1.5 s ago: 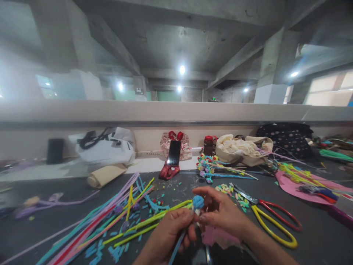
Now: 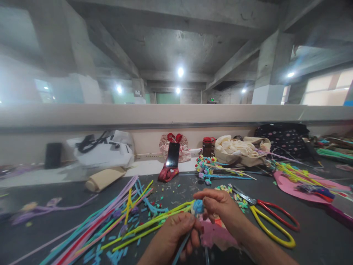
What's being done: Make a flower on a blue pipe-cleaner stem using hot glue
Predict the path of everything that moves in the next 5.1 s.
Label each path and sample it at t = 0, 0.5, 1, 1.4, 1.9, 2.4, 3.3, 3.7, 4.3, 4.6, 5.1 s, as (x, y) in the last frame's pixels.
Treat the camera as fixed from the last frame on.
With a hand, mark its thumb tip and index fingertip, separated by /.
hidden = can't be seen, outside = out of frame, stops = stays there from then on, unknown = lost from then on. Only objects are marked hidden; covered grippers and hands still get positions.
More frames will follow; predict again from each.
blue pipe-cleaner flower with stem: (193, 219) (191, 218) (193, 219) (194, 223) (181, 215) (184, 222) (196, 220) (193, 221) (198, 216) stops
left hand: (196, 215)/(200, 231) (193, 211)/(198, 224) (195, 213)/(200, 231) (197, 214)/(202, 233) (184, 208)/(182, 210) (188, 209)/(184, 219) (190, 209)/(191, 215) (191, 208)/(191, 214) (187, 207)/(187, 213) (192, 212)/(189, 220) (190, 209)/(194, 211)
right hand: (202, 199)/(195, 198) (201, 199)/(195, 194) (204, 192)/(196, 199) (201, 197)/(195, 202) (205, 189)/(195, 197) (196, 204)/(191, 212) (193, 216)/(192, 222) (191, 218)/(194, 227) (193, 211)/(194, 217) (195, 210)/(196, 215) (196, 210)/(194, 217)

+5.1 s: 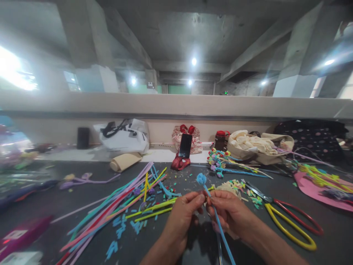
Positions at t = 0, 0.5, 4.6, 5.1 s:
blue pipe-cleaner flower with stem: (212, 204) (206, 209) hidden (182, 209)
left hand: (204, 196)/(208, 199) (203, 197)/(200, 203) unknown
right hand: (211, 198)/(208, 204) (203, 208)/(205, 216) (132, 205)/(126, 207) (158, 196)/(160, 190)

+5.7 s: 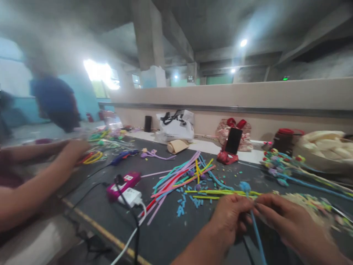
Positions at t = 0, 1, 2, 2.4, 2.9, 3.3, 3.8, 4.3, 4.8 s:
blue pipe-cleaner flower with stem: (252, 213) (256, 219) (256, 214) (271, 213) (267, 214) (269, 213) (246, 190) (244, 199) (246, 205)
pink hot glue gun: hidden outside outside (305, 233) (350, 212) outside outside (352, 193) (325, 201)
left hand: (254, 204)/(255, 211) (258, 207)/(256, 221) (260, 203)/(255, 209) (277, 198)/(276, 200) (274, 204)/(274, 205) (276, 203)/(275, 206) (247, 178)/(245, 177) (247, 189)/(249, 192) (254, 196)/(254, 203)
right hand: (257, 207)/(255, 210) (265, 211)/(264, 219) (329, 230)/(323, 235) (324, 249)/(318, 242) outside/(352, 218) outside outside (319, 213)/(298, 194) (320, 215)/(300, 223)

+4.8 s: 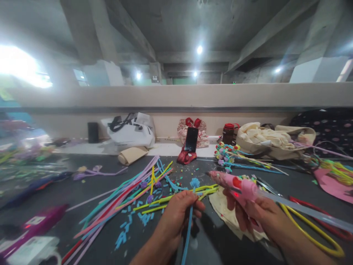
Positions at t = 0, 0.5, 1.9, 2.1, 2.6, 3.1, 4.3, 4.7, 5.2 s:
blue pipe-cleaner flower with stem: (191, 208) (191, 209) (191, 210) (191, 211) (189, 207) (193, 207) (198, 206) (208, 210) (209, 213)
pink hot glue gun: (240, 187) (230, 199) (230, 197) (228, 201) (239, 210) (234, 229) stops
left hand: (198, 195)/(199, 203) (198, 196)/(198, 204) (198, 197)/(199, 206) (199, 198)/(198, 206) (195, 194)/(196, 201) (200, 198)/(201, 208) (205, 201)/(202, 209) (208, 217)/(208, 225) (209, 222)/(209, 231)
right hand: (238, 201)/(230, 210) (235, 210)/(224, 220) (231, 211)/(237, 237) (229, 210)/(235, 234) (247, 223)/(240, 209) (222, 207)/(217, 204) (215, 200)/(216, 206) (219, 203)/(220, 210) (218, 209)/(219, 218)

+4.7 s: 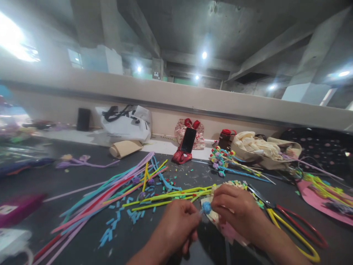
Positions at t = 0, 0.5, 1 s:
right hand: (215, 205)/(215, 212) (212, 211)/(213, 220) (211, 211)/(212, 219)

